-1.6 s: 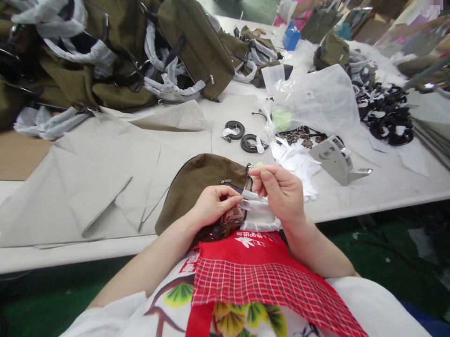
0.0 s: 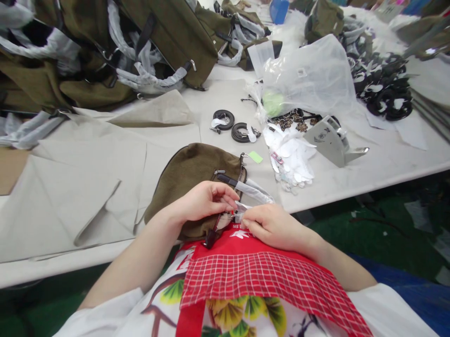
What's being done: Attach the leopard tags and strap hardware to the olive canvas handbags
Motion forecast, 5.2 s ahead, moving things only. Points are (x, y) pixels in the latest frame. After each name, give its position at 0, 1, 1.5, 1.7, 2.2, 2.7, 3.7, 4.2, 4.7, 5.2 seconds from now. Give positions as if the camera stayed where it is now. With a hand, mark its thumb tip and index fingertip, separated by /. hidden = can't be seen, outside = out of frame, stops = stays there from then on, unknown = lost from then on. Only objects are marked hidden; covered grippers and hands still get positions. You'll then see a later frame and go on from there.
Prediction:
olive canvas handbag: (198, 184) (196, 185) (193, 186) (194, 181) (189, 184) (204, 195) (212, 190) (205, 187) (201, 184) (199, 184)
coiled black strap: (243, 133) (243, 133) (243, 133) (243, 133) (243, 133) (243, 133) (209, 165) (198, 175) (211, 178) (209, 182)
left hand: (235, 211)/(237, 202) (228, 214)/(235, 207) (229, 220)/(229, 221) (229, 223)/(227, 227) (220, 210)/(224, 215) (246, 181)/(242, 185) (210, 177)/(215, 173) (216, 195)/(214, 192) (221, 190)/(222, 189) (228, 189)/(224, 198)
right hand: (246, 222)/(250, 234) (246, 219)/(236, 222) (237, 221)/(240, 225) (234, 224)/(235, 226) (234, 220)/(229, 212) (240, 195)/(230, 203) (243, 195)/(243, 205) (236, 196)/(238, 203) (233, 192)/(234, 199) (228, 196)/(232, 202)

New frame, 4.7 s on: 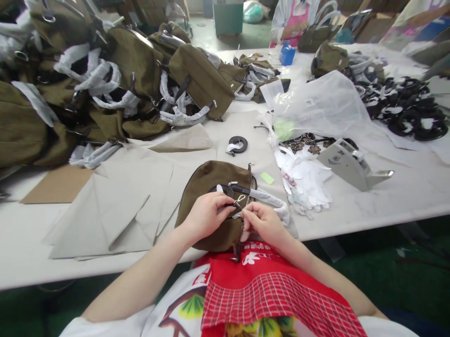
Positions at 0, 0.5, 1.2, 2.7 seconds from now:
olive canvas handbag: (214, 201) (211, 202) (207, 203) (204, 202)
left hand: (233, 208)/(234, 207) (239, 207)/(235, 216) (246, 218)/(247, 221) (248, 218)/(247, 225)
right hand: (242, 211)/(244, 218) (238, 215)/(242, 220) (250, 218)/(250, 216) (252, 216)/(253, 219)

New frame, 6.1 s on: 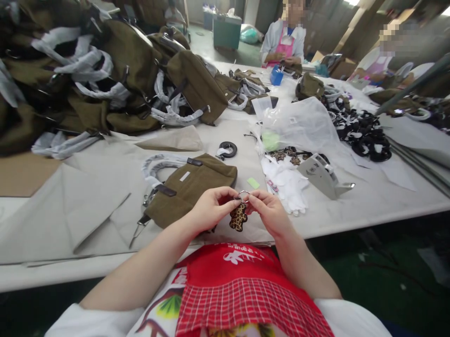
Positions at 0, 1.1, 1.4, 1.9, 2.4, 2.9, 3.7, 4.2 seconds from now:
olive canvas handbag: (190, 189) (190, 189) (190, 189) (190, 189) (191, 196) (182, 207) (187, 203) (191, 200)
leopard print bear charm: (238, 216) (231, 218) (234, 215) (210, 210) (190, 208) (193, 208) hidden hidden
left hand: (243, 203)/(241, 203) (244, 203)/(240, 208) (237, 196)/(232, 203) (193, 184)/(199, 189) (154, 187)/(152, 194) (145, 203)/(144, 208) (154, 208)/(153, 217) (160, 210)/(158, 218)
right hand: (249, 197)/(244, 200) (248, 204)/(248, 213) (242, 198)/(239, 205) (203, 190)/(206, 196) (179, 196)/(184, 200) (180, 196)/(184, 201) unknown

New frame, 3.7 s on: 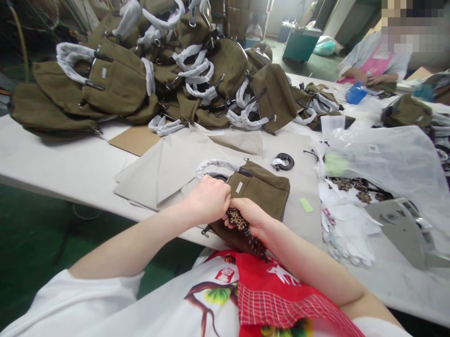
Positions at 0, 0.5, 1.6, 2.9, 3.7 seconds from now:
leopard print bear charm: hidden hidden (244, 219) (266, 187) (253, 187)
left hand: (229, 196)/(223, 202) (231, 199)/(226, 205) (227, 201)/(232, 204) (244, 171)/(241, 170) (241, 177)/(240, 179)

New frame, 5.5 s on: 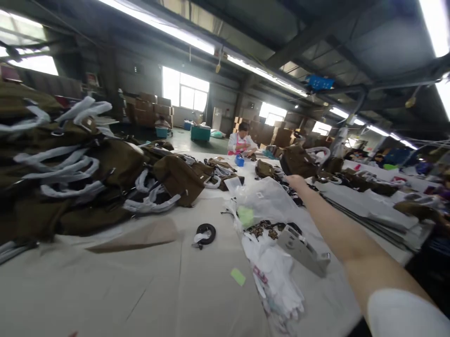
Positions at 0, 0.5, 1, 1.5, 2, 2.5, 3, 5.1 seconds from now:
olive canvas handbag: (179, 180) (179, 180) (187, 213) (213, 301) (212, 311) outside outside hidden

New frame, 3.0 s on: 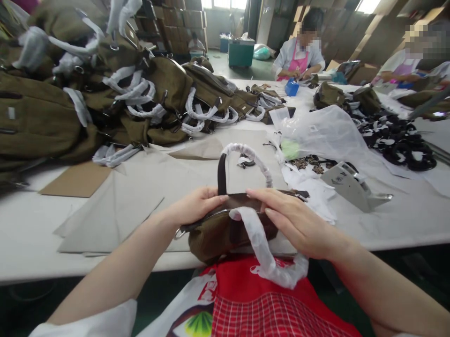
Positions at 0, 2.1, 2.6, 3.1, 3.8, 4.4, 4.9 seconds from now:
olive canvas handbag: (232, 227) hidden (230, 219) (235, 221) (239, 216) (237, 213) (235, 212)
small green tag: hidden (273, 188) (276, 184) (282, 175) hidden hidden hidden
right hand: (268, 213)/(245, 200) (277, 193)/(277, 193) (283, 189)/(282, 191) (287, 176)/(282, 173) (226, 232)/(227, 233) (223, 227)/(226, 228) (223, 223)/(227, 225)

